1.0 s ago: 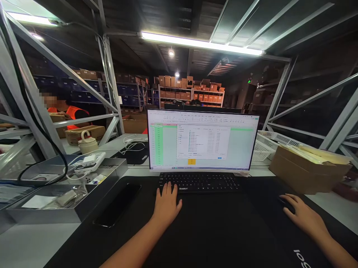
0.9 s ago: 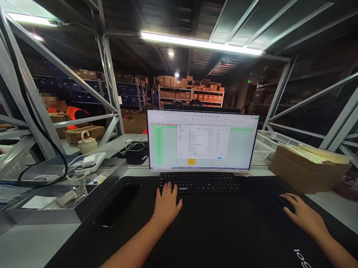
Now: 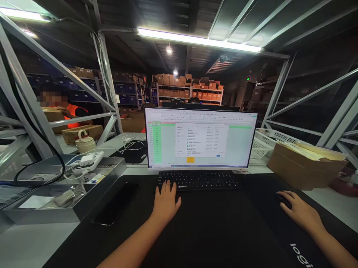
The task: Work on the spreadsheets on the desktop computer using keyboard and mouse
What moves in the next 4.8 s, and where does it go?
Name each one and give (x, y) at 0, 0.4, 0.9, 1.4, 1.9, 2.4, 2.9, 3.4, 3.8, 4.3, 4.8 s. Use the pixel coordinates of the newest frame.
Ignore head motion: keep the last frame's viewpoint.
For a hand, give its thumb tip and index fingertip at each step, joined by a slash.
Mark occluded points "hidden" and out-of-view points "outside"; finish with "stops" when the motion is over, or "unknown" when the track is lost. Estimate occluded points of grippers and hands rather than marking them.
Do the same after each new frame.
right hand: (282, 201)/(278, 193) (281, 201)/(277, 193) (283, 200)/(281, 187) (228, 182)/(228, 176) (224, 180)/(224, 175) (184, 187)/(183, 176) (185, 186)/(182, 182) (185, 186)/(183, 182) (185, 186)/(183, 182) (188, 185)/(185, 182) (190, 184)/(186, 180)

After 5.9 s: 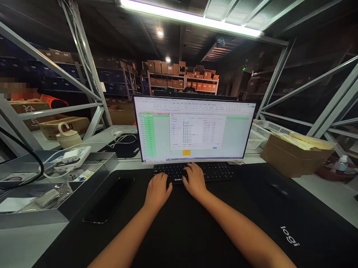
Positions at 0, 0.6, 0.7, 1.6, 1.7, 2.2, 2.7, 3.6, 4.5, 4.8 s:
black computer mouse: (279, 191) (279, 191) (279, 191) (279, 191) (279, 191) (279, 191) (279, 191) (274, 182) (280, 187) (279, 187)
left hand: (169, 182)/(169, 177) (165, 179)/(158, 171) (166, 180)/(158, 172) (172, 182)/(164, 171) (172, 183)/(167, 176) (168, 182)/(168, 179) (168, 182)/(169, 180) (169, 184)/(171, 174) stops
right hand: (185, 177)/(184, 169) (183, 179)/(181, 174) (183, 178)/(181, 174) (184, 178)/(181, 174) (183, 178)/(181, 174) (187, 176)/(182, 172) (183, 178)/(183, 171) (268, 182)/(267, 176) (275, 188)/(271, 180) (274, 188)/(271, 181)

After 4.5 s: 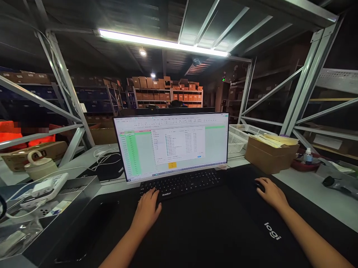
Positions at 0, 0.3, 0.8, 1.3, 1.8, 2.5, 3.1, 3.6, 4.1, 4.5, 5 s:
black computer mouse: (261, 186) (261, 186) (261, 187) (260, 186) (259, 186) (256, 188) (255, 188) stops
right hand: (259, 188)/(255, 180) (258, 187)/(255, 181) (259, 188)/(255, 181) (258, 188)/(257, 180) (255, 188)/(256, 179) (253, 191)/(250, 180) (251, 189)/(250, 181) (251, 190)/(250, 181) (251, 191)/(249, 181) (251, 191)/(248, 182) (250, 191)/(246, 182)

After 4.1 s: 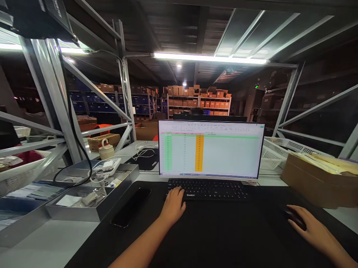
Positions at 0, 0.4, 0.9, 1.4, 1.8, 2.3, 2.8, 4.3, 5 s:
right hand: (289, 219)/(287, 207) (288, 219)/(285, 206) (288, 219)/(282, 206) (287, 219)/(282, 207) (287, 218)/(282, 207) (288, 218)/(283, 205) (288, 216)/(286, 205) (290, 212)/(287, 203) (291, 212)/(287, 203)

